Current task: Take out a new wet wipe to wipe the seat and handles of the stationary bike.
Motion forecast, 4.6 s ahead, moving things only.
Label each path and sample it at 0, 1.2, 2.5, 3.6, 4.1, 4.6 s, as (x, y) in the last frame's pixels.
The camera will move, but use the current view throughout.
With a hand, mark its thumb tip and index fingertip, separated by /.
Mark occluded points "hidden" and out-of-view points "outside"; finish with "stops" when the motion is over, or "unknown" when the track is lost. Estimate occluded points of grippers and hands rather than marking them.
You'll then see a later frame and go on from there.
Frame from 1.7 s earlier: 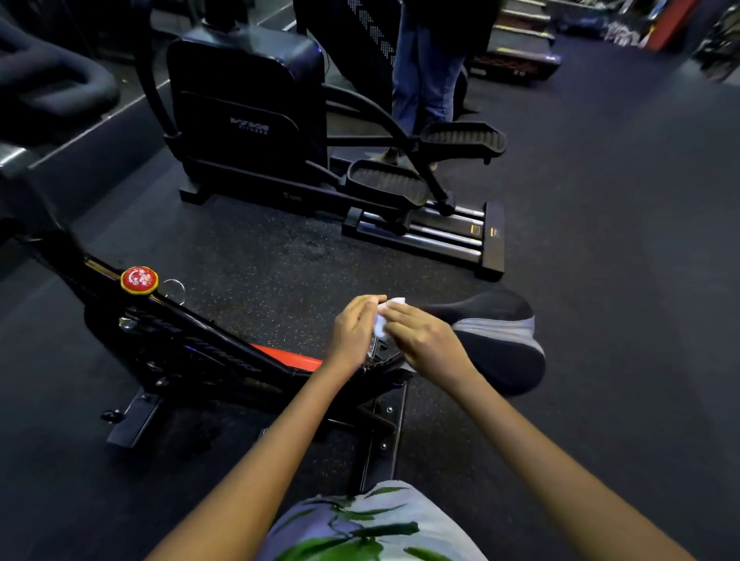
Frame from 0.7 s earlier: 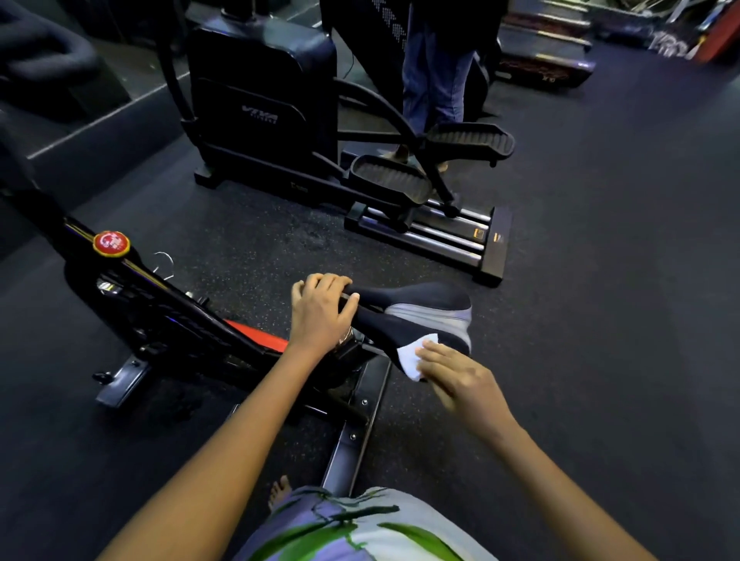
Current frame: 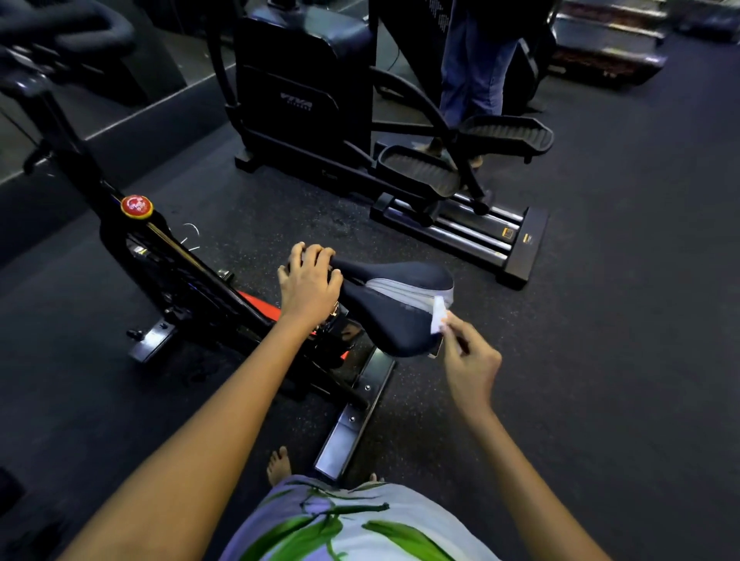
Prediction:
white wet wipe: (438, 315) (406, 285) outside outside outside outside
left hand: (334, 269)/(327, 250) (368, 278)/(357, 250) outside outside outside outside
right hand: (446, 327)/(446, 315) (415, 286)/(408, 285) (9, 246)/(14, 248) outside outside outside

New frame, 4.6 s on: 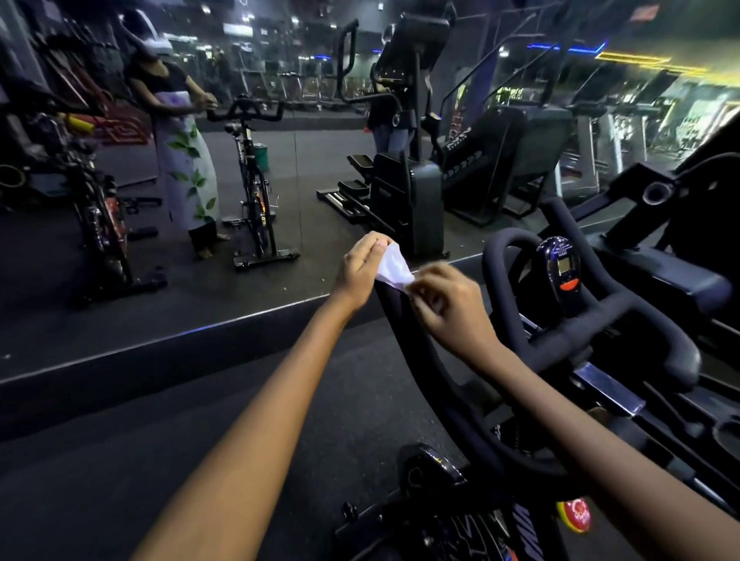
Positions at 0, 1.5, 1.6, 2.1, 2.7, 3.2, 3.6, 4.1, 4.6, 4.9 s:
white wet wipe: (393, 267) (424, 358) (421, 349) (407, 304) (453, 396) (545, 461) (577, 442) (564, 447) (604, 419) (612, 460)
left hand: (382, 242)/(393, 251) (398, 265)/(401, 271) (399, 265)/(400, 270) (398, 265)/(400, 272) (441, 331)/(434, 318) (518, 387)/(488, 356) (513, 388)/(488, 357) (512, 388)/(488, 356) (502, 388)/(485, 355) (512, 390)/(486, 357)
right hand: (411, 290)/(407, 284) (425, 374)/(421, 366) (419, 358)/(415, 353) (404, 316)/(402, 305) (459, 419)/(451, 412) (569, 508)/(548, 474) (588, 488)/(561, 447) (575, 481)/(550, 448) (633, 440)/(603, 411) (620, 508)/(619, 463)

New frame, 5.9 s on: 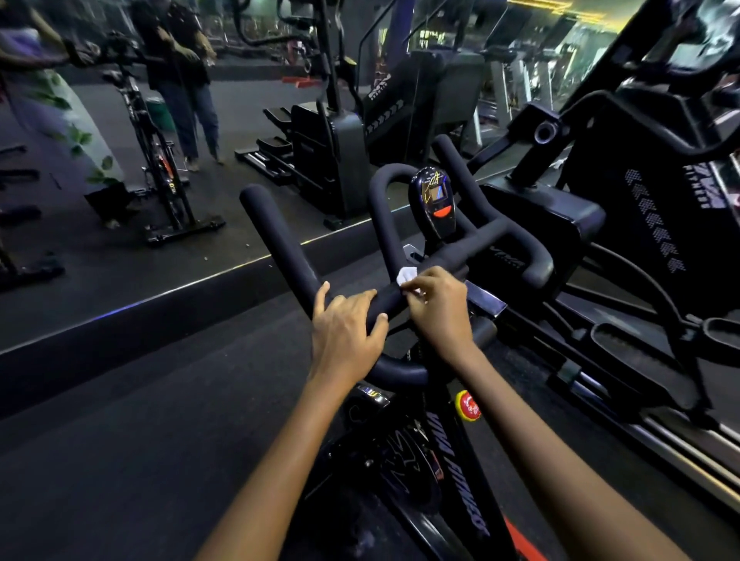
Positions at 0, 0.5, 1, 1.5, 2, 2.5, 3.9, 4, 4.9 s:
white wet wipe: (407, 278) (382, 221) (367, 188) (400, 162) (456, 205) (451, 246) (492, 227) (483, 229) (449, 145)
left hand: (381, 310)/(370, 295) (382, 309)/(371, 293) (408, 271)/(372, 235) (426, 261)/(393, 218) (427, 262)/(394, 219) (428, 261)/(396, 218) (491, 262)/(480, 234) (494, 258)/(486, 224) (499, 238)/(475, 210)
right hand: (411, 290)/(404, 283) (394, 233)/(387, 238) (382, 199)/(375, 202) (417, 166)/(411, 162) (465, 210)/(462, 209) (464, 260)/(455, 254) (497, 225)/(490, 227) (493, 228)/(488, 230) (462, 154)/(456, 156)

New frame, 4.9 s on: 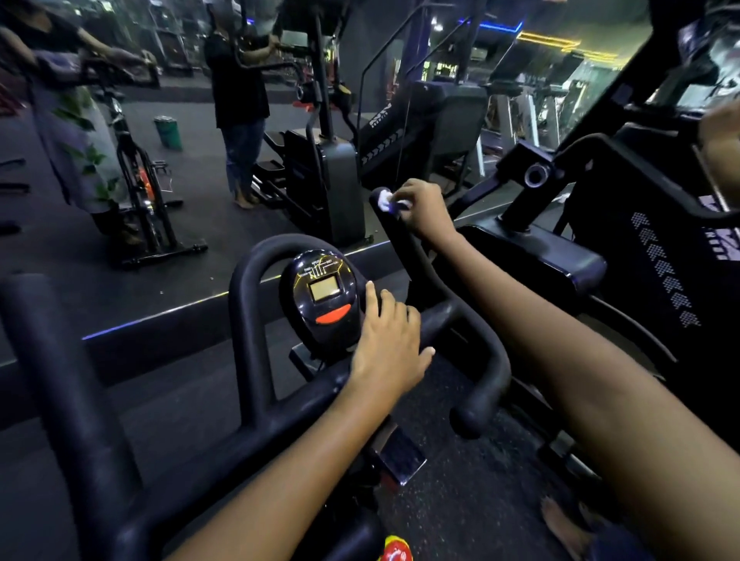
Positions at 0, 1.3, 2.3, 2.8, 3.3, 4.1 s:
white wet wipe: (386, 201) (443, 293) (482, 332) (503, 372) (498, 408) (473, 322)
left hand: (434, 339)/(407, 294) (430, 350)/(404, 309) (433, 349)/(418, 290) (432, 352)/(406, 311) (430, 351)/(406, 314) (433, 356)/(442, 305)
right hand: (403, 214)/(396, 216) (462, 293)/(449, 290) (499, 337)/(486, 334) (513, 387)/(506, 371) (495, 411)/(503, 403) (474, 324)/(477, 321)

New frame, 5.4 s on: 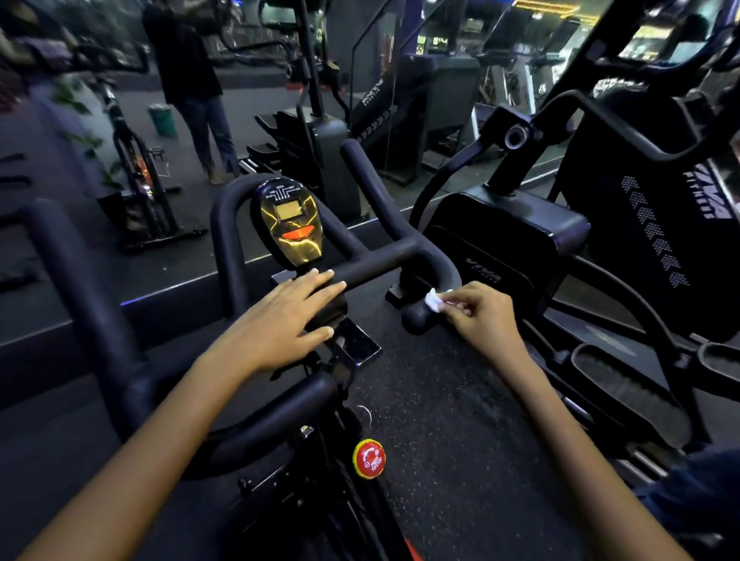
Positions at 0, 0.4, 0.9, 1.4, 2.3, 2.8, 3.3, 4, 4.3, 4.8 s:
white wet wipe: (435, 301) (429, 301) (405, 316) (419, 320) (329, 344) (354, 338) (348, 336) (310, 281) (290, 257) (293, 217)
left hand: (338, 322)/(350, 268) (302, 359)/(306, 311) (297, 347)/(297, 297) (282, 348)/(253, 283) (277, 347)/(253, 286) (276, 344)/(254, 284) (280, 353)/(255, 283) (276, 344)/(252, 284) stops
right hand: (441, 304)/(437, 297) (435, 306)/(433, 299) (410, 327)/(401, 328) (425, 337)/(414, 335) (328, 347)/(337, 343) (365, 335)/(366, 335) (355, 325)/(359, 328) (319, 285)/(311, 278) (298, 270)/(294, 266) (300, 228)/(295, 222)

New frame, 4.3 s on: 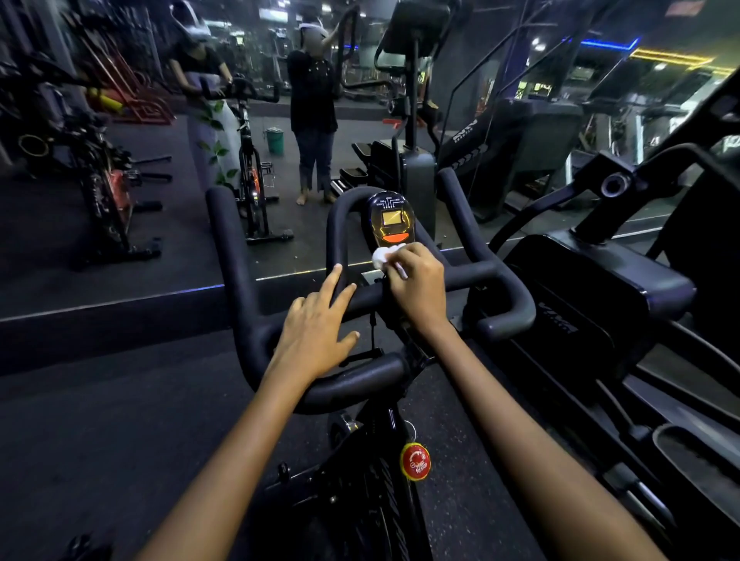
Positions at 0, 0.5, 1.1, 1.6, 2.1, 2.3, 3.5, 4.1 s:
white wet wipe: (385, 256) (394, 223) (385, 223) (405, 196) (369, 224) (379, 191) (391, 225) (376, 202)
right hand: (390, 268)/(387, 264) (398, 233)/(395, 228) (394, 234)/(393, 229) (410, 200)/(406, 197) (379, 242)/(371, 236) (389, 203)/(380, 193) (400, 227)/(393, 221) (387, 209)/(379, 204)

